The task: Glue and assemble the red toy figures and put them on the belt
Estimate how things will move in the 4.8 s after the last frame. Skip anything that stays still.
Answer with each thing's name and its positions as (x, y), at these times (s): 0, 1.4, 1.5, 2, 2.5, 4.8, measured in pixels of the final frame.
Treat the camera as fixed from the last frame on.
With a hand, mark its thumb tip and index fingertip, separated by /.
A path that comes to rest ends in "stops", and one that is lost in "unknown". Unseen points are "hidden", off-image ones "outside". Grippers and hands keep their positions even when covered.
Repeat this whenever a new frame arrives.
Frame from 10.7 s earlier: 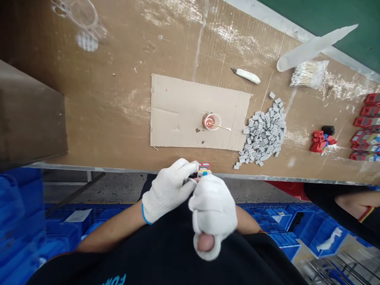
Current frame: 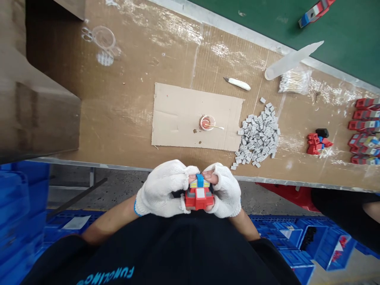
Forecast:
red toy robot torso with blue windows and yellow waist: (199, 193) (199, 179) (199, 182) (208, 189) (211, 202) (200, 200)
left hand: (200, 198)/(189, 198) (200, 188)/(194, 171) (202, 182)/(193, 179) (212, 192)/(204, 195) (217, 217)/(206, 187) (204, 196)/(197, 183)
right hand: (203, 209)/(198, 175) (200, 197)/(201, 167) (199, 197)/(202, 163) (222, 191)/(208, 182) (225, 218)/(201, 194) (205, 181)/(193, 186)

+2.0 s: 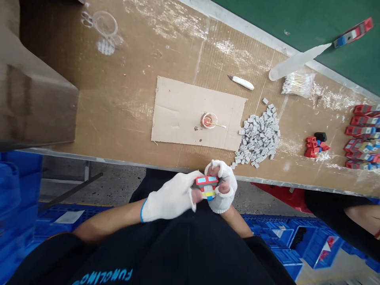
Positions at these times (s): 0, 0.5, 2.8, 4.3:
red toy robot torso with blue windows and yellow waist: (207, 187) (210, 201) (199, 198) (163, 185)
left hand: (211, 191)/(203, 193) (215, 216)/(205, 185) (204, 194)/(196, 181) (158, 201)/(167, 157)
right hand: (221, 189)/(207, 181) (223, 216)/(199, 192) (206, 179)/(193, 184) (140, 217)/(150, 166)

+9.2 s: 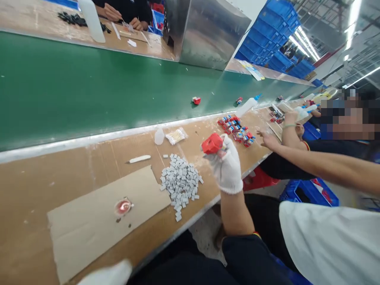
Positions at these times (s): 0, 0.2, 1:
red toy robot torso with blue windows and yellow waist: (213, 146) (186, 214) (176, 252)
right hand: (213, 145)/(213, 142) (192, 221)/(189, 204) (182, 270)/(176, 233)

